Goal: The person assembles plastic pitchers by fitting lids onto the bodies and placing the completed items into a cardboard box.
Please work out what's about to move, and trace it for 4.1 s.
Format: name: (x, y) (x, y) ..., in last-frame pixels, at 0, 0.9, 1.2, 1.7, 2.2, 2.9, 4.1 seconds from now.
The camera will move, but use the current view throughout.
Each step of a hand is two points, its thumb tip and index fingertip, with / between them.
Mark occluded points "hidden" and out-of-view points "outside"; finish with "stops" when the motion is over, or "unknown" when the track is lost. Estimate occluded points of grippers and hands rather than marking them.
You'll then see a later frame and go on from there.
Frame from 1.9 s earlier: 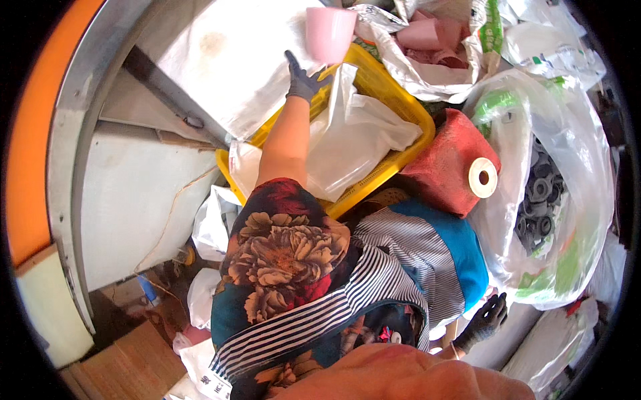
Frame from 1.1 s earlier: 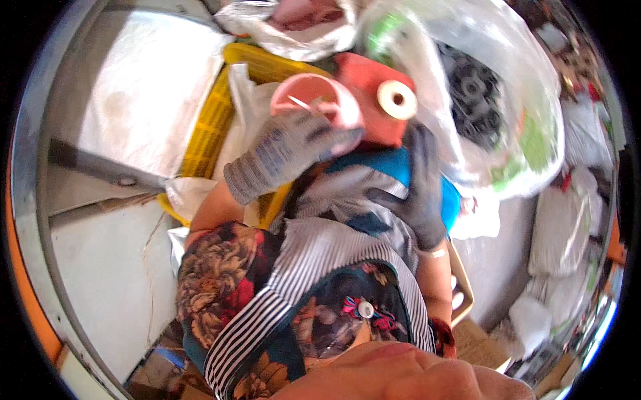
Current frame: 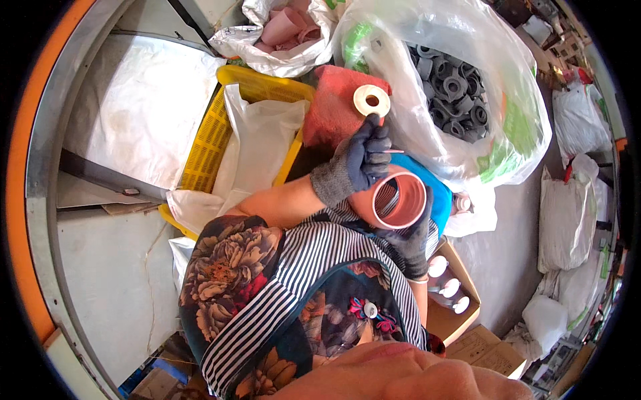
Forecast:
pink pitcher body: (390, 199) (372, 185) (378, 186) (399, 175) (404, 179) (386, 216) (380, 223)
gray pitcher top with handle: hidden hidden hidden hidden (439, 102) (440, 165) (415, 175)
left hand: (375, 116)/(379, 133) (363, 142)/(376, 140) (353, 148)/(370, 147) (368, 151)/(380, 155) (382, 147)/(396, 152) (405, 178)/(419, 163) (411, 181)/(417, 168)
right hand: (376, 227)/(426, 187) (412, 207)/(410, 158) (429, 116)/(429, 113) (426, 117)/(428, 112) (456, 114)/(455, 109) (472, 175)/(452, 185) (439, 184)/(437, 183)

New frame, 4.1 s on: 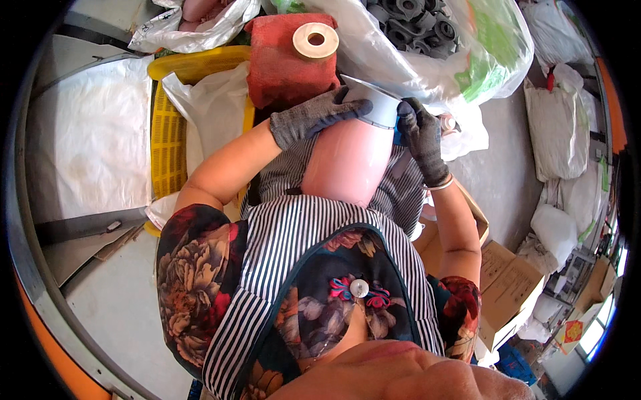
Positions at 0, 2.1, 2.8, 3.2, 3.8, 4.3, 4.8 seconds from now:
pink pitcher body: (348, 160) (285, 55) (307, 92) (333, 93) (384, 115) (387, 114) (379, 114)
gray pitcher top with handle: (372, 102) (278, 11) (271, 126) (266, 97) (357, 86) (373, 77) (373, 78)
left hand: (366, 109)/(373, 94) (299, 37)/outside (304, 178)/(322, 168) (313, 145)/(328, 136) (328, 137)/(355, 123) (355, 132)/(353, 84) (339, 129)/(340, 89)
right hand: (400, 106)/(400, 105) outside (323, 48)/(306, 33) (427, 101)/(430, 90) (404, 129)/(414, 127) (408, 135)/(413, 134) (418, 129)/(421, 129)

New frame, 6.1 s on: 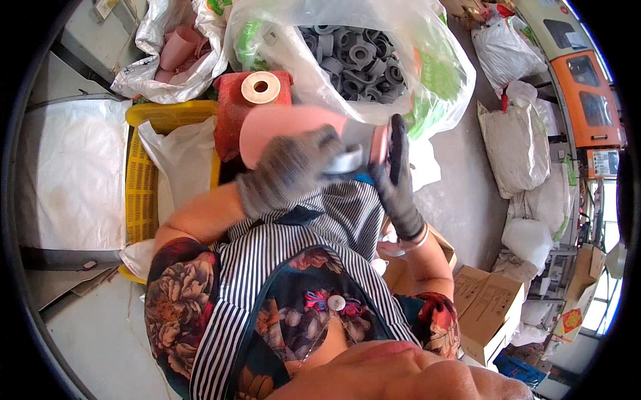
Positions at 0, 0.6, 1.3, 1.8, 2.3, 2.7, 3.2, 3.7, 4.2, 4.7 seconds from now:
pink pitcher body: (280, 135) (326, 191) (436, 274) (390, 262) (396, 264) (391, 270) stops
gray pitcher top with handle: (358, 145) (372, 185) (461, 276) (399, 272) (405, 275) (396, 279) stops
pink pitcher lid: (381, 145) (419, 197) (469, 277) (403, 272) (409, 276) (401, 281) stops
left hand: (337, 179)/(340, 145) (320, 171)/(330, 144) (396, 190)/(417, 161) (342, 174)/(357, 162) (339, 183)/(358, 176) (328, 184)/(347, 176) (355, 182)/(369, 176) (342, 154)/(357, 146) (413, 213)/(414, 211) (386, 217)/(386, 211)
right hand: (368, 172)/(397, 124) (355, 231)/(358, 193) (445, 278)/(455, 265) (378, 277)/(377, 269) (381, 285)/(383, 272) (365, 275)/(363, 278) (364, 265)/(365, 269) (387, 309)/(384, 311) (389, 140)/(403, 133) (355, 140)/(368, 137)

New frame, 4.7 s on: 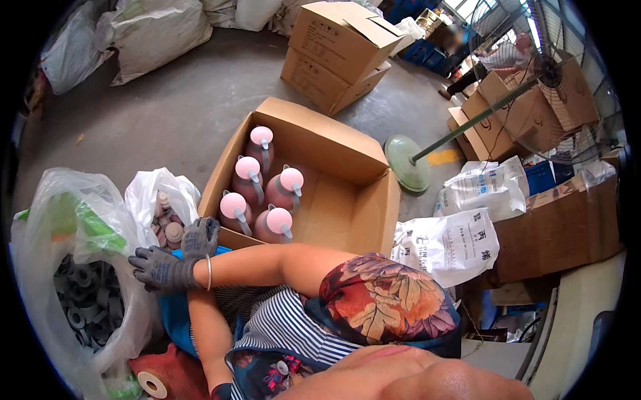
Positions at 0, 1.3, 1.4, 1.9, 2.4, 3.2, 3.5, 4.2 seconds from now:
left hand: (217, 227)/(211, 224) (217, 228)/(211, 227) (214, 228)/(210, 227) (213, 240)/(209, 240) (209, 238)/(205, 236) (206, 238)/(201, 237) (206, 242)/(201, 240) (157, 394)/outside
right hand: (152, 289)/(143, 276) (155, 288)/(148, 274) (156, 289)/(147, 275) (156, 286)/(147, 274) (156, 289)/(148, 277) (156, 290)/(148, 278) (160, 288)/(152, 275) (158, 344)/(143, 348)

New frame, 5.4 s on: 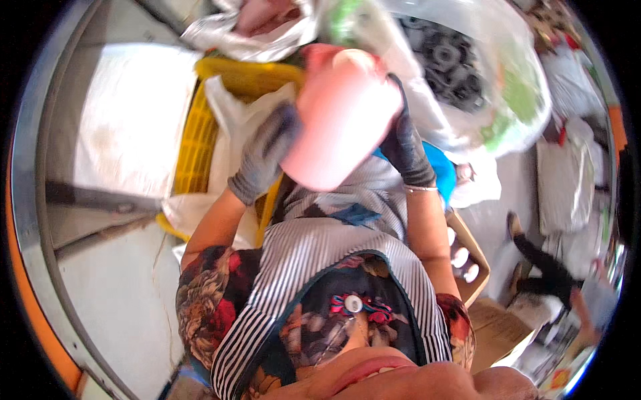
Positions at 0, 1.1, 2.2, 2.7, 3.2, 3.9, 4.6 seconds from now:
pink pitcher body: (339, 125) (374, 152) (403, 143) (345, 150) (351, 145) (358, 184) (373, 188)
gray pitcher top with handle: hidden hidden hidden hidden (442, 53) (419, 120) (467, 141)
left hand: (286, 149)/(290, 122) (385, 198)/(393, 184) (374, 133)/(380, 106) (335, 106)/(352, 99) (341, 94)/(362, 99) (370, 119)/(401, 112) (387, 142)/(402, 140)
right hand: (399, 127)/(388, 85) (365, 197)/(420, 153) (382, 174)/(445, 139) (443, 78)/(448, 76) (434, 72)/(450, 59) (440, 152)/(486, 114) (491, 163)/(481, 153)

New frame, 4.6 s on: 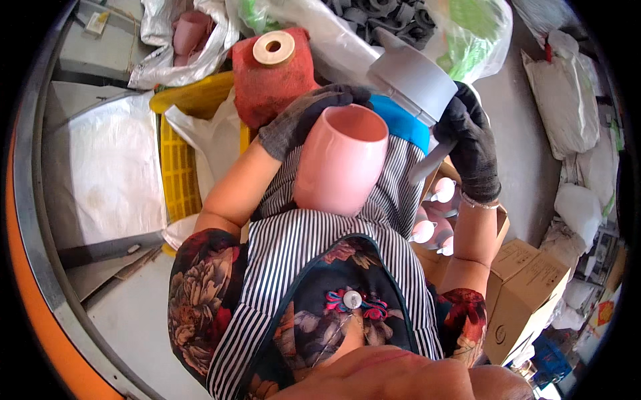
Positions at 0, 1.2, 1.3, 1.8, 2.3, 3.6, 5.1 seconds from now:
pink pitcher body: (342, 160) (345, 168) (342, 168) (342, 177) (243, 126) (276, 66) (361, 101)
gray pitcher top with handle: (413, 82) (368, 107) (363, 108) (368, 118) (192, 96) (271, 19) (312, 67)
small reddish-brown tapping block: hidden hidden hidden hidden (291, 64) (353, 42) hidden
left hand: (340, 111)/(356, 103) (362, 106)/(366, 95) (357, 118)/(361, 97) (364, 128)/(373, 109) (216, 131)/(179, 86) (301, 10)/outside (305, 102)/(284, 65)
right hand: (447, 96)/(435, 90) (395, 107)/(396, 100) (392, 108)/(393, 101) (395, 125)/(393, 117) (283, 63)/(275, 41) (341, 28)/(348, 20) (392, 115)/(400, 111)

